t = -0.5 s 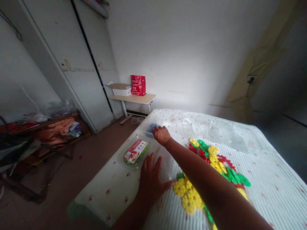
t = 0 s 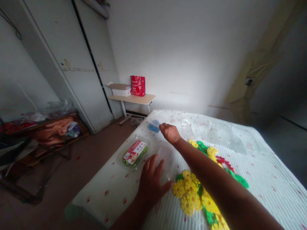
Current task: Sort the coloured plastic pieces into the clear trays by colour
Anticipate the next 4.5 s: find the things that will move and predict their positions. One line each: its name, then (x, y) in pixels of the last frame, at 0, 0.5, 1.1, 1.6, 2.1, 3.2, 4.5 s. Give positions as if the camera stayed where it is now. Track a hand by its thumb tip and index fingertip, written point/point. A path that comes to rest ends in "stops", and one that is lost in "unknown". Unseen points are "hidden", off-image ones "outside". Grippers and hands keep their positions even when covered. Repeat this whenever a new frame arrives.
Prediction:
clear plastic tray: (154, 127) (179, 154) (196, 168) (201, 170) (202, 171) (207, 167) hidden
plain clear lid: (155, 123) (184, 150) (205, 166) (212, 169) (223, 172) (249, 169) (242, 165)
bunch of blue plastic discs: (154, 127) (174, 152) (190, 166) (193, 168) (195, 169) (200, 172) (203, 181)
left hand: (170, 181)/(164, 162) (166, 154)/(181, 151) (197, 174)/(187, 158) (200, 175)/(196, 161) (200, 173)/(194, 159) (209, 165)/(199, 152) unknown
right hand: (162, 130)/(161, 130) (203, 176)/(195, 173) (216, 200)/(218, 200) (222, 205)/(229, 209) (234, 194)/(239, 200) (268, 183)/(265, 183) (258, 179)/(264, 187)

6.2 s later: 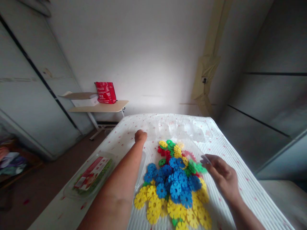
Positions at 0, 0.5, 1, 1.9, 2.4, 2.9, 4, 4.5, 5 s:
plain clear lid: (190, 154) (185, 158) (147, 177) (126, 171) stops
clear plastic tray: (91, 177) (91, 177) (91, 177) (91, 177) (91, 177) (90, 180) (158, 165) (154, 167) (158, 168)
clear lid with red label: (91, 173) (91, 173) (91, 173) (91, 173) (91, 173) (90, 175) (161, 152) (159, 157) (165, 160)
bunch of lime green plastic pieces: (91, 180) (91, 180) (91, 180) (91, 180) (91, 180) (90, 182) (158, 167) (153, 168) (158, 169)
right hand: (205, 163)/(206, 165) (210, 157)/(210, 160) (163, 155)/(164, 152) (137, 151)/(137, 149) (137, 152)/(137, 151) (116, 155)/(116, 152) (180, 175)/(177, 171) (181, 180)/(176, 180) (182, 179)/(179, 179)

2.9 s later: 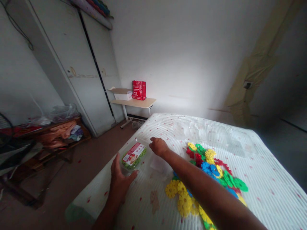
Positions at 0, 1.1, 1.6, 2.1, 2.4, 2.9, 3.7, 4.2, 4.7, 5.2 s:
clear plastic tray: (134, 158) (203, 162) (198, 163) (201, 166) (200, 165) (201, 166) (203, 169) (201, 167) (197, 164) (199, 166)
clear lid with red label: (134, 154) (206, 151) (203, 155) (207, 159) (207, 160) (207, 160) (208, 163) (208, 161) (202, 157) (206, 161)
bunch of lime green plastic pieces: (134, 160) (205, 164) (198, 163) (202, 166) (201, 166) (200, 167) (204, 170) (202, 168) stops
left hand: (135, 168)/(117, 153) (186, 148)/(185, 141) (196, 159)/(183, 143) (198, 159)/(188, 144) (195, 158)/(190, 147) (191, 154)/(198, 153) (198, 157)/(195, 152) (200, 157)/(191, 149) (199, 156)/(186, 148) (198, 155)/(187, 149)
right hand: (152, 144)/(151, 142) (228, 179)/(221, 174) (229, 184)/(223, 182) (229, 183)/(222, 183) (228, 184)/(222, 185) (230, 188)/(223, 187) (227, 192)/(222, 188) (229, 190)/(221, 183) (224, 184)/(218, 177) (227, 185)/(219, 177)

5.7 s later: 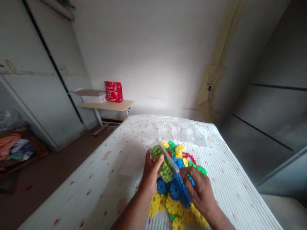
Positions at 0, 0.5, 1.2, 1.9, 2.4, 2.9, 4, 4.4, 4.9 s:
clear plastic tray: (162, 164) (166, 166) (168, 166) (168, 167) (172, 162) (169, 156) (170, 151) (179, 153) (183, 152)
clear lid with red label: (168, 157) (173, 159) (177, 159) (189, 155) (189, 153) (188, 152) (198, 146) (192, 149) (203, 151)
bunch of lime green plastic pieces: (162, 164) (165, 166) (167, 167) (167, 169) (169, 162) (176, 167) (175, 177) stops
left hand: (163, 154)/(156, 148) (163, 156)/(163, 150) (166, 157)/(163, 149) (166, 155)/(165, 149) (172, 147)/(164, 143) (169, 145)/(160, 138) (174, 150)/(161, 128) (183, 155)/(168, 130) (181, 155)/(167, 139)
right hand: (185, 176)/(182, 178) (189, 177)/(186, 180) (181, 171)/(178, 160) (195, 163)/(190, 158) (196, 164)/(199, 172) (196, 164)/(194, 168) (201, 159)/(190, 158) (193, 162)/(185, 163) (202, 162)/(201, 153)

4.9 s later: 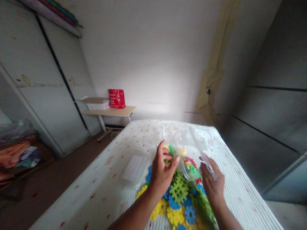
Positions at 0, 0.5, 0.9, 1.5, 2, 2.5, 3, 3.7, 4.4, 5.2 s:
clear plastic tray: (153, 134) (153, 134) (153, 134) (153, 134) (153, 134) (153, 134) (157, 134) (160, 134) (158, 136) (158, 136)
clear plastic tray: (181, 155) (158, 149) (131, 133) (136, 134) (138, 134) (144, 134) stops
clear lid with red label: (202, 155) (173, 170) (215, 163) (203, 173) (194, 182) (201, 189) (201, 189) (201, 189) (201, 188) (188, 155)
left hand: (178, 158)/(165, 143) (155, 159)/(151, 144) (125, 139)/(126, 130) (133, 137)/(133, 130) (136, 133)/(135, 128) (153, 133)/(151, 128) (152, 136)/(153, 132) (156, 135)/(157, 130) (143, 138)/(147, 134) (143, 164)/(146, 158)
right hand: (200, 164)/(199, 155) (184, 179)/(182, 162) (211, 171)/(208, 159) (209, 183)/(205, 169) (211, 192)/(199, 175) (201, 139)/(200, 134) (194, 137)/(191, 130) (199, 138)/(198, 132) (199, 194)/(191, 175) (197, 163)/(196, 157)

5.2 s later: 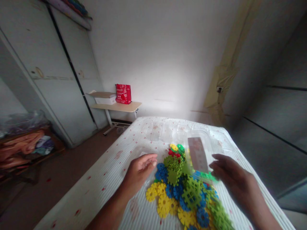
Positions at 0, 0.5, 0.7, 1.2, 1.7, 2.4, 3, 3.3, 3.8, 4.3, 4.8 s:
clear lid with white label: (142, 160) (142, 160) (142, 160) (142, 160) (141, 164) (137, 161) (134, 156) (134, 156) (135, 157) (132, 154) (132, 154)
plain clear lid: (142, 158) (142, 158) (142, 158) (142, 158) (141, 164) (137, 160) (134, 155) (134, 155) (135, 156) (132, 153) (132, 153)
clear lid with red label: (199, 155) (152, 164) (139, 160) (141, 162) (142, 161) (137, 158) (134, 154) (135, 154) (135, 155) (133, 152) (133, 152)
left hand: (156, 162)/(158, 156) (137, 169)/(140, 159) (125, 161)/(130, 153) (128, 160)/(134, 156) (148, 170)/(142, 151) (137, 176)/(140, 155) (132, 172)/(137, 151) (138, 167)/(134, 145) (133, 172)/(133, 149) (140, 162)/(133, 144) (160, 221)/(164, 175)
right hand: (214, 166)/(212, 160) (170, 177)/(168, 170) (182, 171)/(179, 167) (203, 179)/(199, 178) (202, 179)/(199, 178) (209, 182)/(205, 182) (213, 177)/(209, 178) (212, 177)/(208, 177) (211, 178)/(208, 178) (223, 175)/(217, 175) outside/(223, 198)

